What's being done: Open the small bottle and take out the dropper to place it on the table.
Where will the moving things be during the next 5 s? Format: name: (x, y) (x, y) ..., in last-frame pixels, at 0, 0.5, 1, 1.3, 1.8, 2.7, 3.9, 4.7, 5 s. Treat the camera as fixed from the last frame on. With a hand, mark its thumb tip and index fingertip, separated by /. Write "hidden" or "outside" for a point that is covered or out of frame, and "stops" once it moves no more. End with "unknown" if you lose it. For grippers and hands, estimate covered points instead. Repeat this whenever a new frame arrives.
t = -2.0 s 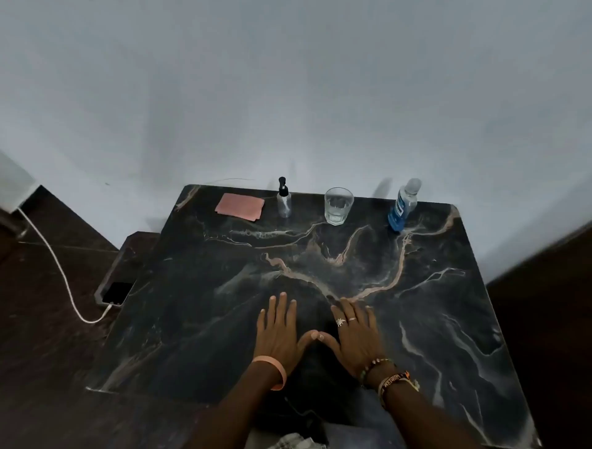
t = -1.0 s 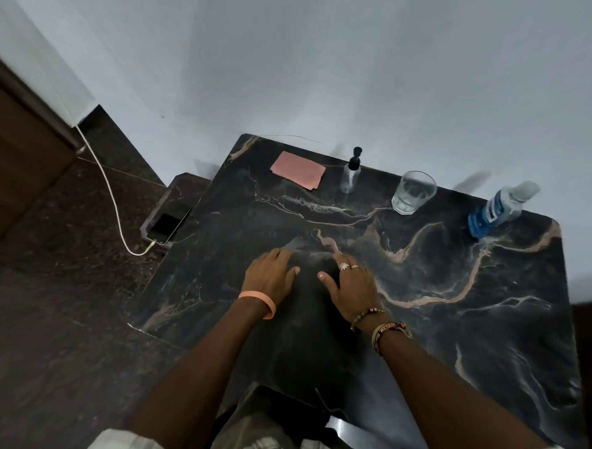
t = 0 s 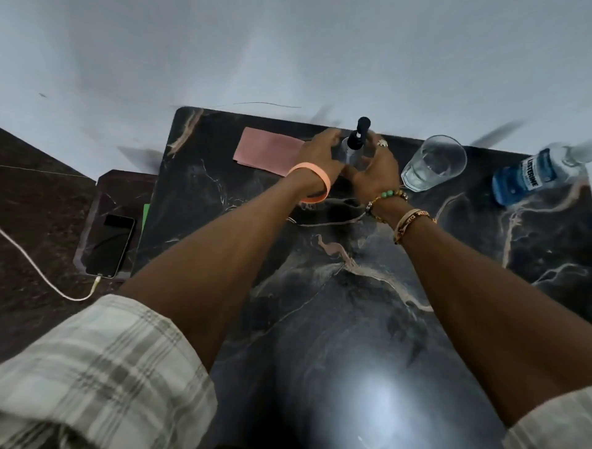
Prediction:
small clear plastic bottle: (349, 156) (372, 221) (387, 281) (384, 285) (386, 284) (385, 284) (384, 281) (389, 288) (385, 281)
black pump dropper with white tube: (358, 135) (386, 197) (402, 271) (395, 277) (399, 278) (403, 289) (398, 284) (409, 283) (409, 280)
left hand: (331, 166)/(339, 138) (359, 226)/(367, 204) (368, 285)/(380, 264) (381, 305)/(377, 268) (399, 296)/(394, 270) (400, 299)/(397, 259) (406, 300)/(395, 264) (421, 295)/(399, 272) (428, 292)/(405, 268)
right hand: (339, 166)/(359, 136) (366, 218)/(376, 205) (380, 293)/(389, 274) (375, 296)/(382, 273) (381, 290)/(381, 282) (385, 288)/(387, 285) (381, 292)/(382, 271) (375, 298)/(390, 292) (378, 304)/(389, 276)

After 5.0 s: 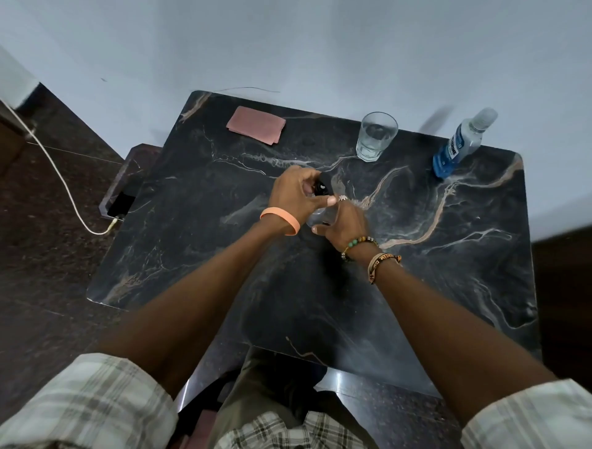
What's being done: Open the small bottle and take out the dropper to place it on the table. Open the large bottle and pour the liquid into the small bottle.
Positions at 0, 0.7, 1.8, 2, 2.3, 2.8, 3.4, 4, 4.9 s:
black pump dropper with white tube: (319, 187) (309, 164) (248, 192) (249, 197) (253, 203) (253, 211) (244, 209) (235, 207) (235, 207)
left hand: (336, 203)/(324, 187) (328, 172)/(314, 162) (245, 199)/(235, 194) (247, 205)/(236, 199) (248, 209)/(239, 203) (250, 219)/(241, 211) (254, 165)/(229, 159) (424, 124)/(412, 96) (441, 155)/(446, 142)
right hand: (312, 229)/(324, 208) (341, 191)/(336, 172) (251, 207)/(248, 195) (251, 209)/(249, 198) (251, 211)/(253, 203) (252, 219)/(255, 211) (305, 161)/(302, 150) (534, 137)/(580, 127) (453, 145)/(470, 141)

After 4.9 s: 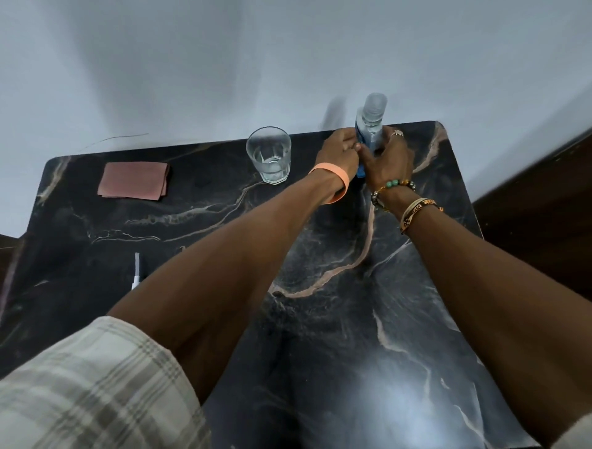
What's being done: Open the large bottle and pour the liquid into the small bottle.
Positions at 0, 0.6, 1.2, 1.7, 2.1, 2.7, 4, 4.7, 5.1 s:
large blue mouthwash bottle: (368, 139) (366, 170) (335, 248) (326, 272) (326, 276) (327, 276) (325, 280) stops
translucent white bottle cap: (375, 106) (378, 135) (341, 212) (328, 247) (326, 248) (326, 257) stops
left hand: (348, 159)/(350, 140) (349, 176)/(351, 162) (308, 249)/(319, 234) (301, 285)/(312, 270) (323, 281)/(307, 235) (338, 281)/(328, 228) (327, 279)/(326, 238) (335, 288)/(329, 233) (328, 283)/(329, 239)
right hand: (356, 144)/(376, 132) (360, 172)/(373, 159) (330, 255)/(346, 230) (318, 287)/(336, 256) (317, 280)/(329, 251) (321, 279)/(332, 257) (316, 281)/(333, 252) (320, 283)/(327, 257) (316, 280)/(331, 254)

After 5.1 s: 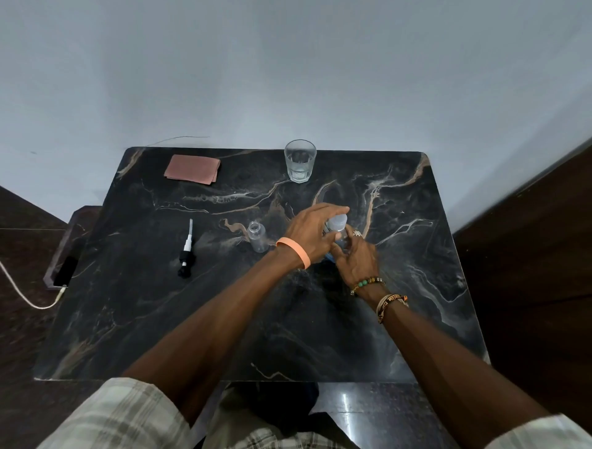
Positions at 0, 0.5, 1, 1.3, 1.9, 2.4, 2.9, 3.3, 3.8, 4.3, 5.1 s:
translucent white bottle cap: (338, 221) (339, 219) (338, 220) (339, 219) (338, 219) (338, 218) (338, 212) (331, 200) (389, 265) (389, 292) (387, 302)
left hand: (339, 236)/(342, 206) (342, 235)/(341, 200) (339, 233)/(344, 205) (340, 232)/(344, 202) (339, 236)/(345, 201) (340, 231)/(341, 203) (344, 226)/(339, 200) (341, 212)/(331, 185) (399, 277)/(393, 254) (387, 297)/(392, 289) (300, 276)/(299, 264)
right hand: (330, 239)/(340, 225) (331, 239)/(342, 224) (330, 240)/(342, 225) (330, 240)/(342, 224) (332, 239)/(340, 223) (330, 240)/(342, 225) (327, 249)/(342, 223) (359, 245)/(370, 214) (401, 270)/(399, 261) (393, 290)/(394, 288) (326, 277)/(326, 272)

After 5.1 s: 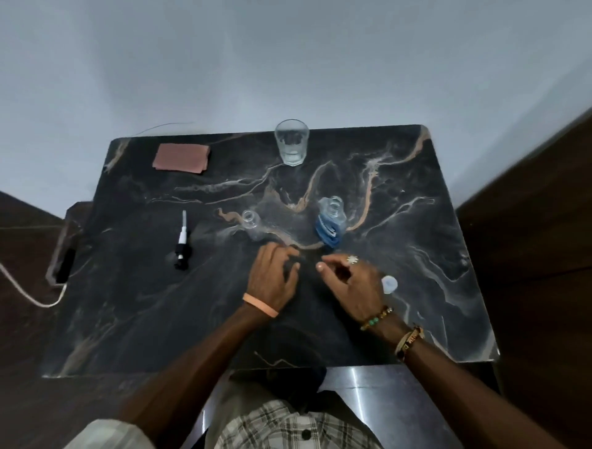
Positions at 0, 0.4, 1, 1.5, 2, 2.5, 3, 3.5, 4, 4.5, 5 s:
small clear plastic bottle: (252, 225) (252, 225) (249, 216) (253, 180) (259, 160) (265, 173) (254, 182) (236, 143) (202, 22) outside outside
large blue mouthwash bottle: (330, 222) (330, 222) (330, 222) (330, 222) (330, 222) (330, 222) (332, 219) (320, 201) (284, 60) outside outside
left hand: (296, 264)/(295, 251) (249, 250)/(223, 221) (256, 223)/(248, 208) (267, 190)/(253, 168) (275, 177)/(255, 150) (281, 188)/(256, 161) (270, 194)/(249, 173) (256, 156)/(228, 128) (222, 35)/outside outside outside
right hand: (322, 265)/(323, 259) (259, 241)/(273, 212) (258, 222)/(255, 206) (269, 189)/(263, 169) (293, 156)/(305, 127) (316, 233)/(359, 189) (313, 230)/(333, 214) (306, 206)/(319, 193) (261, 59)/(296, 25) outside outside

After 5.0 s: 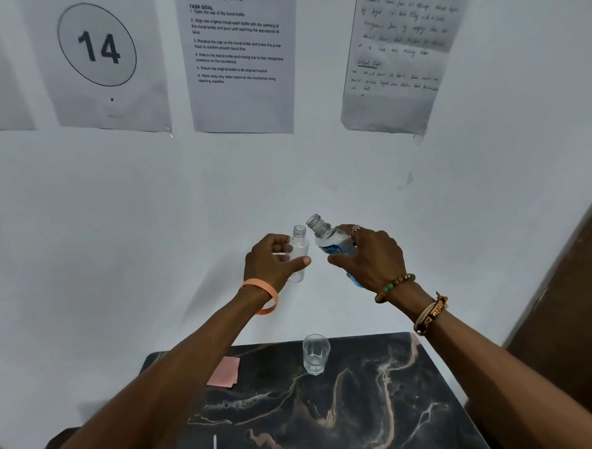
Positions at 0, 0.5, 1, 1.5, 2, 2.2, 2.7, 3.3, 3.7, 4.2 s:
small clear plastic bottle: (298, 254) (297, 249) (296, 253) (296, 257) (296, 257) (296, 258) (296, 259) (291, 266) stops
left hand: (308, 258)/(288, 240) (308, 254)/(288, 237) (306, 257)/(286, 240) (306, 260)/(287, 242) (306, 261)/(287, 244) (306, 262)/(287, 244) (306, 262)/(286, 245) (301, 271)/(280, 252) stops
right hand: (332, 254)/(337, 232) (333, 247)/(333, 219) (335, 248)/(332, 221) (336, 250)/(331, 224) (335, 249)/(331, 222) (335, 248)/(330, 220) (336, 246)/(330, 219) (331, 253)/(326, 225) stops

